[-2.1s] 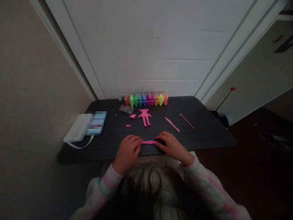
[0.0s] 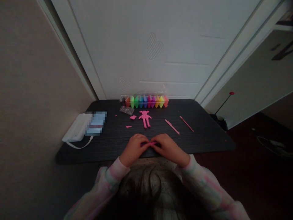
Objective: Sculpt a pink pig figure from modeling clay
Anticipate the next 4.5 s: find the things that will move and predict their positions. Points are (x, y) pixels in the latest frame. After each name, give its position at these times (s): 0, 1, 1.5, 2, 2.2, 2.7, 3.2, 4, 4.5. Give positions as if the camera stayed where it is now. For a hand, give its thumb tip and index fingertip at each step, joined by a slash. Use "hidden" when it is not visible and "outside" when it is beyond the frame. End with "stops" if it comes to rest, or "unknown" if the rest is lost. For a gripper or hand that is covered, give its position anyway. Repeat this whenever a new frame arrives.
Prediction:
pink clay piece: (151, 144) (150, 144) (150, 144) (149, 142) (149, 141) (149, 139) (150, 142) (149, 137) hidden
left hand: (151, 144)/(151, 145) (153, 146)/(154, 145) (148, 146)/(149, 145) (141, 143)/(142, 141) (140, 141)/(141, 140) (138, 140)/(136, 140) (146, 144)/(145, 143) (145, 134)/(146, 132) (140, 128)/(143, 134)
right hand: (152, 146)/(151, 145) (153, 145)/(151, 144) (158, 145)/(156, 144) (160, 142)/(157, 141) (161, 141)/(159, 140) (162, 140)/(162, 136) (156, 139)/(156, 135) (153, 135)/(152, 133) (152, 145)/(149, 138)

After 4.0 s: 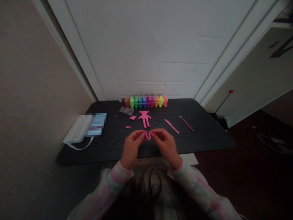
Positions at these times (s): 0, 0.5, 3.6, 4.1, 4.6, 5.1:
pink clay piece: (148, 137) hidden hidden hidden hidden (140, 138)
left hand: (144, 134)/(145, 132) (139, 129)/(142, 134) unknown
right hand: (152, 135)/(151, 133) (151, 145)/(148, 138) unknown

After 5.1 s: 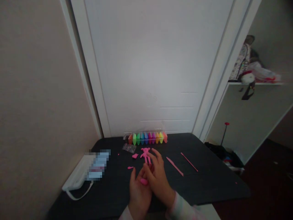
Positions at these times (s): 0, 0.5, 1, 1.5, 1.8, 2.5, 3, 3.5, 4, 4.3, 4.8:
pink clay piece: (144, 182) (161, 180) (162, 179) (162, 181) (162, 181) hidden hidden hidden (165, 177) stops
pink plastic sculpting knife: (175, 166) (175, 166) (175, 166) (175, 166) (175, 166) (175, 166) (175, 166) (175, 166) (175, 166) (172, 162) (179, 162)
left hand: (140, 167)/(148, 164) (132, 168)/(136, 164) (132, 173)/(133, 169) (133, 174)/(132, 170) (133, 174)/(132, 170) (133, 175)/(133, 170) (135, 173)/(135, 169) (150, 154)/(148, 149) (151, 155)/(146, 147) (149, 152)/(145, 145) (131, 145)/(129, 141)
right hand: (146, 166)/(146, 156) (161, 183)/(159, 180) (154, 159)/(157, 161) (148, 169)/(152, 170) (148, 170)/(152, 172) (147, 174)/(152, 175) (146, 176)/(152, 177) (158, 184)/(161, 180) (160, 170)/(163, 172) (171, 162)/(172, 160) (155, 160)/(159, 162)

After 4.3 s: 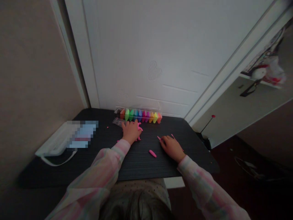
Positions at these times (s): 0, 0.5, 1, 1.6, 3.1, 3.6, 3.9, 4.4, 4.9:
pink plastic sculpting knife: (162, 141) (169, 142) stops
left hand: (141, 130)/(138, 122) (123, 120)/(120, 115) (112, 121)/(111, 116) (111, 122)/(107, 115) (113, 123)/(110, 116) stops
right hand: (161, 141)/(162, 140) (147, 137)/(149, 139) (142, 144)/(145, 147) (141, 147)/(144, 150) (142, 145)/(145, 148) (140, 148)/(144, 150) (141, 145)/(144, 149) (139, 149)/(143, 151) (137, 151)/(142, 154)

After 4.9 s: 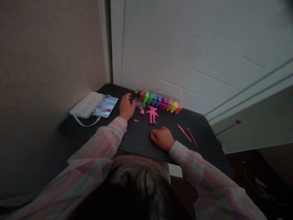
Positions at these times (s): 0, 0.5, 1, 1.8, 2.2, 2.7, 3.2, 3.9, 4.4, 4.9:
right hand: (151, 133)/(153, 136) (152, 130)/(155, 135) (150, 136)/(153, 139) (149, 136)/(152, 139) (150, 134)/(153, 138) (148, 136)/(151, 139) (147, 138)/(150, 141) (147, 136)/(151, 139) (147, 134)/(151, 138) (148, 134)/(151, 137)

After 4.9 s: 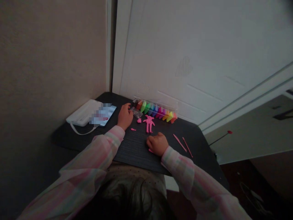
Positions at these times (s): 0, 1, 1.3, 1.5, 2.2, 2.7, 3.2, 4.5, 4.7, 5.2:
left hand: (130, 112)/(132, 105) (130, 112)/(131, 105) (130, 112)/(131, 105) (130, 112)/(130, 105) (130, 111)/(130, 105) (141, 117)/(142, 113) (150, 153)/(151, 151) (152, 137)/(147, 138) (156, 142)/(151, 142) (156, 143)/(152, 143)
right hand: (146, 145)/(149, 148) (144, 144)/(147, 147) (144, 144)/(146, 148) (142, 147)/(145, 150) (142, 147)/(146, 151) (167, 150)/(166, 149) (159, 156)/(158, 155) (162, 149)/(159, 150) stops

